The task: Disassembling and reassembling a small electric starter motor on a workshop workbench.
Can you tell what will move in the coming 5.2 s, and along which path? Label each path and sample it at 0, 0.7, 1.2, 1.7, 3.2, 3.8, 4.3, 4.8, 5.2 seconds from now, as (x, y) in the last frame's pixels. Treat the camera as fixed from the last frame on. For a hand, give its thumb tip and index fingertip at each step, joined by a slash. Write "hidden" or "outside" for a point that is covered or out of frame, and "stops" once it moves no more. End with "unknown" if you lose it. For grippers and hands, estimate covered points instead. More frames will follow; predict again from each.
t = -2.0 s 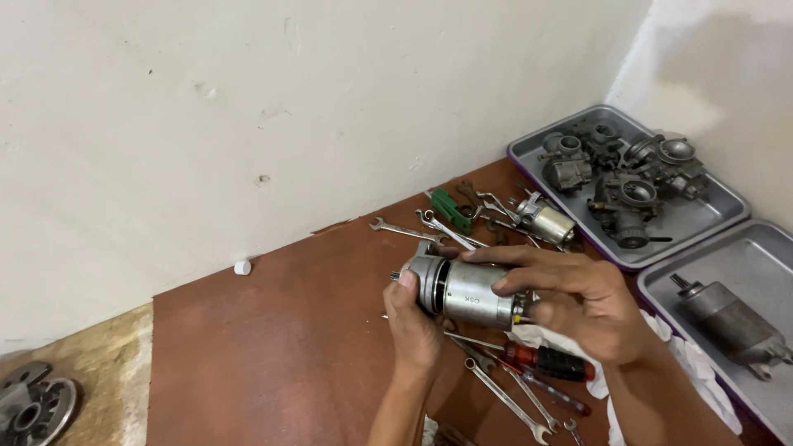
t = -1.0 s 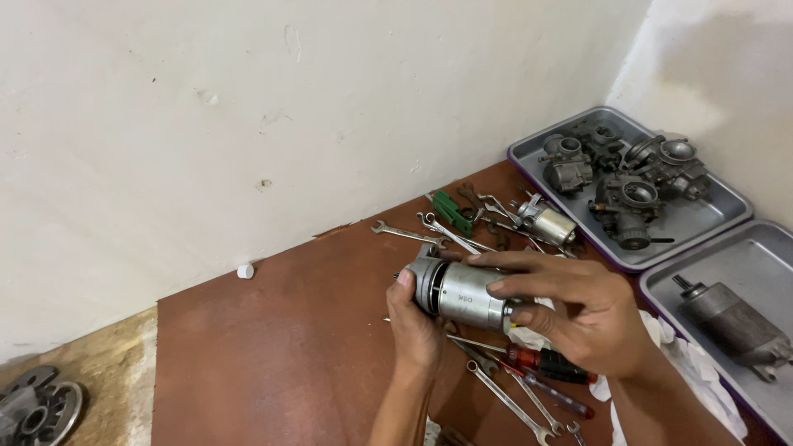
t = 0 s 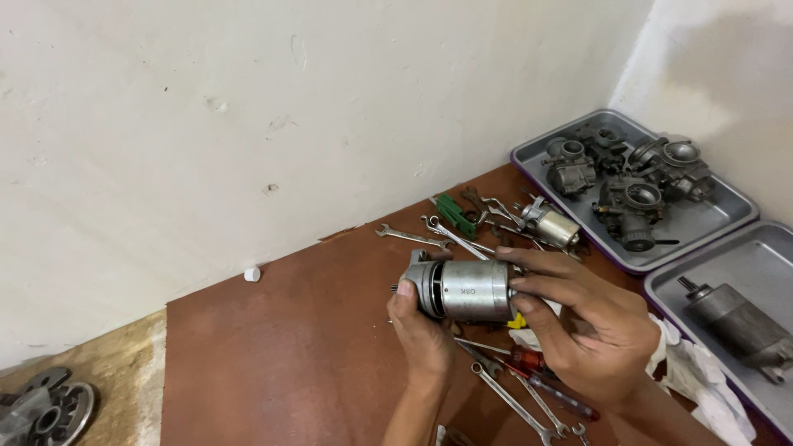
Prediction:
silver cylindrical starter motor: (461, 290) (463, 290) (488, 301) (491, 303) (495, 309) (504, 313) (504, 311) (518, 307) (514, 300)
left hand: (399, 281)/(447, 260) (404, 283)/(443, 261) (441, 276)/(456, 304) (447, 277)/(459, 307) (451, 279)/(464, 307) (465, 290)/(468, 322) (461, 290)/(469, 316) (544, 344)/(516, 302) (529, 321)/(515, 301)
right hand: (518, 292)/(520, 277) (507, 319)/(518, 274) (492, 320)/(497, 275) (496, 320)/(498, 278) (487, 336)/(509, 278) (517, 337)/(509, 269) (523, 358)/(506, 265) (573, 379)/(529, 266) (605, 344)/(525, 242)

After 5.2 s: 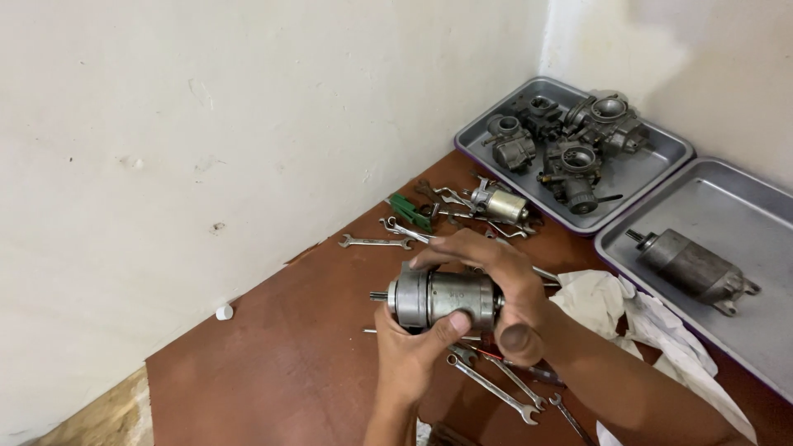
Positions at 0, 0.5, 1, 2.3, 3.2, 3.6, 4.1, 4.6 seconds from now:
silver cylindrical starter motor: (441, 300) (401, 286) (387, 288) (389, 291) (411, 284) (421, 283) (419, 285) (406, 284)
left hand: (465, 315)/(454, 295) (413, 294)/(407, 276) (415, 295)/(392, 274) (417, 309)/(384, 271) (441, 316)/(419, 272) (386, 305)/(401, 279) (438, 307)/(420, 271) (409, 299)/(405, 279)
right hand: (509, 334)/(436, 241) (457, 282)/(451, 260) (444, 269)/(444, 258) (437, 312)/(427, 245) (439, 304)/(422, 248) (431, 310)/(421, 261) (436, 308)/(421, 258) (458, 270)/(420, 234)

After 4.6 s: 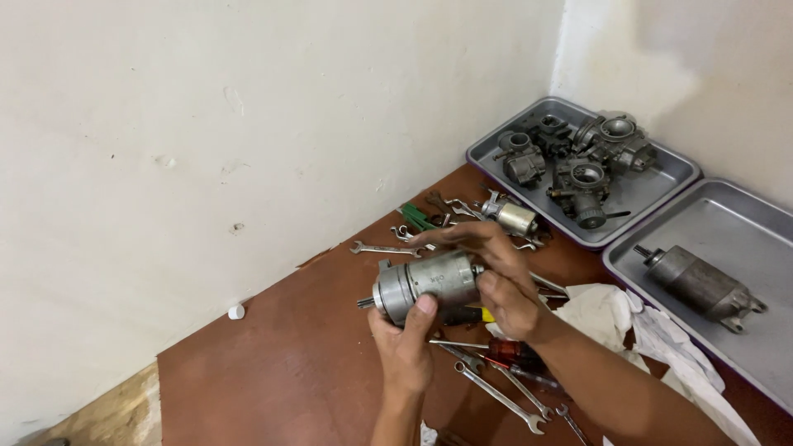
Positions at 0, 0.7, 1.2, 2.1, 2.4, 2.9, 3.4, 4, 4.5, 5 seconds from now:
silver cylindrical starter motor: (424, 285) (412, 284) (407, 285) (409, 298) (410, 293) (399, 341) (381, 356) (364, 352) (370, 356) (377, 352)
left hand: (425, 301)/(420, 283) (420, 299)/(400, 268) (421, 304)/(381, 264) (431, 326)/(384, 273) (424, 317)/(387, 273) (389, 347)/(381, 349) (380, 358)/(377, 353) (362, 347)/(361, 359) (367, 348)/(364, 356) (364, 338)/(356, 360)
right hand: (479, 271)/(441, 235) (476, 274)/(466, 250) (463, 274)/(465, 258) (470, 294)/(470, 281) (473, 290)/(472, 276) (457, 362)/(456, 346) (425, 361)/(423, 349) (403, 349)/(404, 343) (363, 266)/(366, 275) (393, 232)/(391, 247)

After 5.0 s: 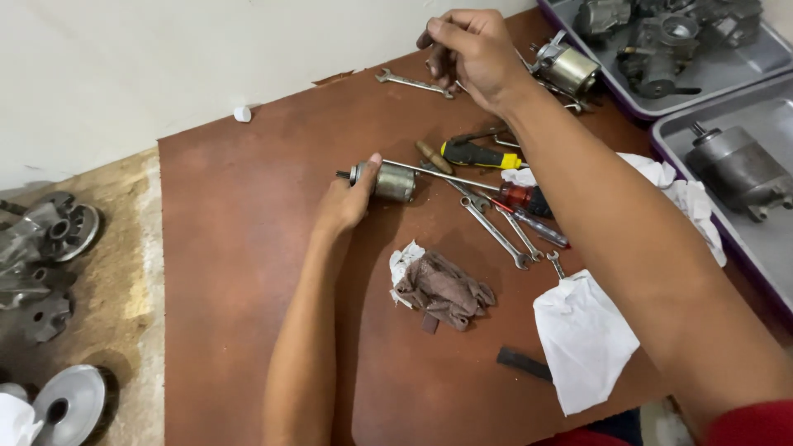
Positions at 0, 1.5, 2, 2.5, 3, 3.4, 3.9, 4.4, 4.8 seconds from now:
left hand: (376, 159)/(363, 189) (364, 162)/(372, 168) (365, 162)/(371, 170) (371, 163)/(370, 170) (398, 192)/(383, 171) (395, 194)/(383, 177) (393, 181)/(374, 175) stops
right hand: (432, 24)/(425, 47) (390, 213)/(392, 167) (386, 214)/(388, 167) (386, 213)/(389, 165) (385, 222)/(388, 168) (407, 213)/(408, 175) (409, 205)/(411, 180) (411, 203)/(416, 193) (414, 205)/(418, 195)

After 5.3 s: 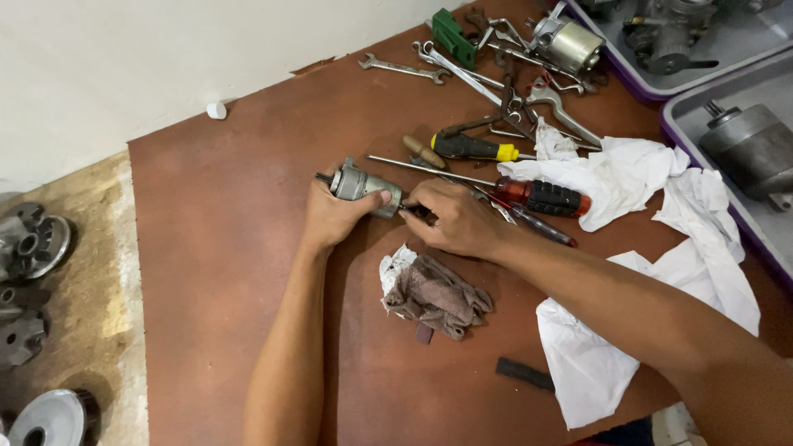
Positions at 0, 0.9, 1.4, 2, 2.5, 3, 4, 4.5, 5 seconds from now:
silver cylindrical starter motor: (367, 190) (367, 188) (368, 189) (366, 190) (369, 189) (370, 190) (370, 191) (381, 193) (390, 197)
left hand: (386, 196)/(369, 179) (386, 191)/(367, 177) (386, 192)/(366, 177) (386, 192)/(368, 179) (388, 193)/(369, 183) (388, 193)/(369, 177) (390, 200)/(373, 181) (356, 169)/(369, 175) (360, 176)/(376, 196)
right hand: (407, 217)/(412, 207) (409, 211)/(414, 203) (407, 215)/(410, 202) (410, 212)/(410, 206) (407, 212)/(407, 207) (417, 216)/(409, 204) (409, 217)/(409, 201) (397, 230)/(410, 176) (401, 221)/(402, 174)

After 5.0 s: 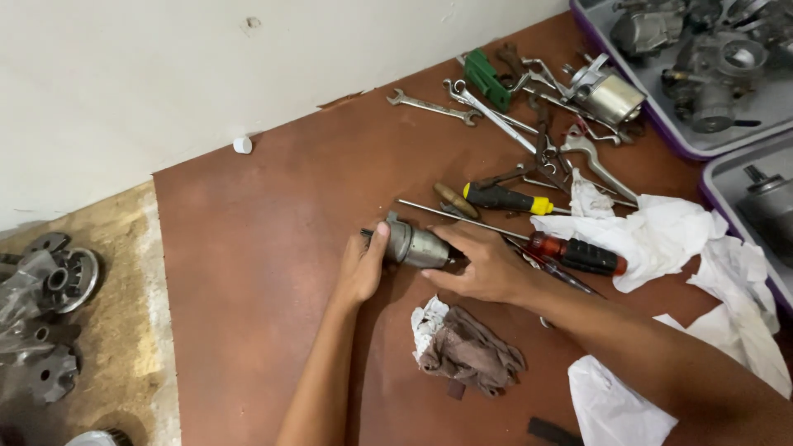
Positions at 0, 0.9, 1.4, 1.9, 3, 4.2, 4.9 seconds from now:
silver cylindrical starter motor: (415, 245) (424, 263) (424, 264) (421, 265) (423, 267) (415, 253) (414, 255)
left hand: (385, 223)/(399, 238) (414, 285)/(406, 252) (414, 285)/(387, 225) (414, 295)/(409, 243) (404, 300)/(404, 246) (397, 270)/(394, 235) (399, 267)/(396, 239)
right hand: (427, 275)/(429, 227) (449, 288)/(435, 238) (448, 292)/(438, 242) (448, 290)/(433, 237) (451, 293)/(438, 241) (440, 273)/(433, 235) (438, 271)/(429, 240)

